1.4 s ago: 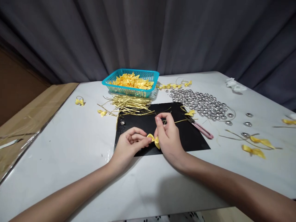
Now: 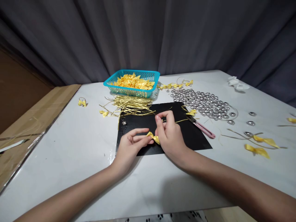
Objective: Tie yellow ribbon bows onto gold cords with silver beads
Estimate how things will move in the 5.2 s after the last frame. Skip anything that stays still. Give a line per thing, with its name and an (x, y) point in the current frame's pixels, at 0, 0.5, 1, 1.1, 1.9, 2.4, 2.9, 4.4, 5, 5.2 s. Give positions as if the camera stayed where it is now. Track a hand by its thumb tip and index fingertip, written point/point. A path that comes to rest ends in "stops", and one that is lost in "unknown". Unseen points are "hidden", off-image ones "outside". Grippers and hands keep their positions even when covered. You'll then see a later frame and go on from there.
yellow ribbon bow: (154, 138) (156, 132) (151, 139) (150, 140) (150, 135) (152, 135) (155, 138) (146, 132) stops
left hand: (153, 135)/(150, 131) (151, 136)/(145, 134) (159, 144)/(155, 154) (157, 144)/(151, 156) (155, 138)/(153, 143) (156, 138)/(154, 143) (154, 140)/(151, 131) (147, 134)/(144, 132) stops
right hand: (156, 118)/(157, 120) (158, 117)/(159, 120) (152, 122)/(154, 126) (150, 123)/(152, 126) (151, 120)/(152, 123) (151, 119)/(153, 122) (151, 121)/(153, 124) (159, 136)/(153, 141) (158, 135)/(152, 139) (158, 135)/(152, 138)

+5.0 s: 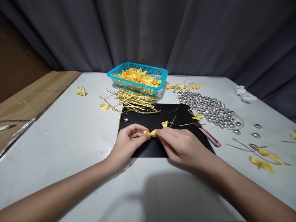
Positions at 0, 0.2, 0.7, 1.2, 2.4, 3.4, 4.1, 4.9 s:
yellow ribbon bow: (150, 133) (150, 133) (150, 133) (150, 133) (150, 132) (149, 130) (150, 128) (148, 127)
left hand: (152, 135)/(148, 133) (151, 135)/(148, 132) (151, 135)/(148, 132) (151, 135)/(148, 132) (151, 133)/(136, 131) (150, 132)/(133, 136) (150, 130)/(144, 126) (150, 130)/(149, 132)
right hand: (164, 138)/(157, 141) (164, 138)/(157, 140) (164, 137)/(157, 140) (164, 138)/(157, 140) (160, 141)/(157, 147) (158, 140)/(153, 142) (157, 138)/(158, 146) (158, 138)/(159, 146)

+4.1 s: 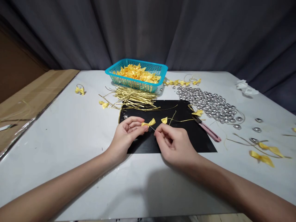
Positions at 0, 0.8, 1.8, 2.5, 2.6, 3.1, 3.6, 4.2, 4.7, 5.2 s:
thin gold cord with needle: (153, 129) (152, 129) (153, 129) hidden hidden hidden (150, 129) (157, 142) (150, 128) (148, 122)
left hand: (149, 126)/(144, 122) (150, 126)/(148, 128) (143, 128)/(147, 129) (145, 136)/(149, 139) (146, 136)/(148, 139) (148, 135)/(147, 137) (150, 126)/(144, 125) (149, 130)/(151, 130) (148, 127)/(147, 128) (149, 128)/(148, 130)
right hand: (156, 134)/(158, 141) (157, 134)/(159, 142) (154, 133)/(152, 140) (152, 138)/(150, 143) (152, 138)/(150, 144) (151, 136)/(151, 143) (153, 136)/(152, 138) (151, 129)/(154, 137) (149, 131)/(150, 136) (147, 131)/(149, 137)

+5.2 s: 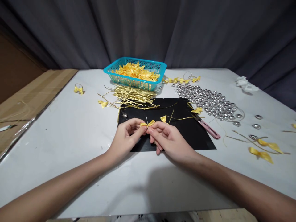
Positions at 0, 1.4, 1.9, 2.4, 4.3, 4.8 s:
yellow ribbon bow: (148, 124) (151, 130) (151, 132) (151, 133) (159, 141) (158, 140)
left hand: (148, 126)/(146, 128) (146, 134)/(151, 135) (146, 135)/(151, 136) (148, 137)/(154, 141) (152, 152)/(156, 149) (153, 150)/(156, 153)
right hand: (146, 129)/(148, 135) (158, 129)/(156, 124) (157, 134)/(155, 129) (157, 130)/(153, 133) unknown

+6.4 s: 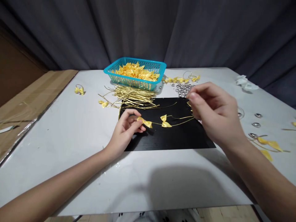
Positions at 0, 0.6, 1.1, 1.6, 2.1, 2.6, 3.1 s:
yellow ribbon bow: (144, 122) (156, 130) (156, 128) (152, 127) stops
thin gold cord with needle: (176, 125) (165, 117) (167, 130) (158, 126) (155, 128) stops
left hand: (144, 121)/(140, 117) (156, 134)/(155, 128) (151, 132)/(156, 133) (152, 131)/(146, 130) stops
right hand: (189, 95)/(189, 99) (162, 113)/(162, 118) (171, 108)/(166, 110) (167, 126)/(158, 126) (167, 131)/(161, 136) stops

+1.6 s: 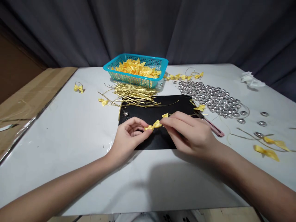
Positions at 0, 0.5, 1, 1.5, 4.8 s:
yellow ribbon bow: (154, 126) (154, 124) (154, 124) (154, 125) (155, 134)
left hand: (154, 130)/(147, 129) (153, 129)/(148, 129) (154, 130)/(148, 129) (153, 129)/(148, 129) (143, 153)/(153, 154)
right hand: (169, 125)/(160, 125) (169, 130)/(163, 135) (169, 129)/(162, 134) (168, 129)/(161, 133) (158, 141)/(154, 141)

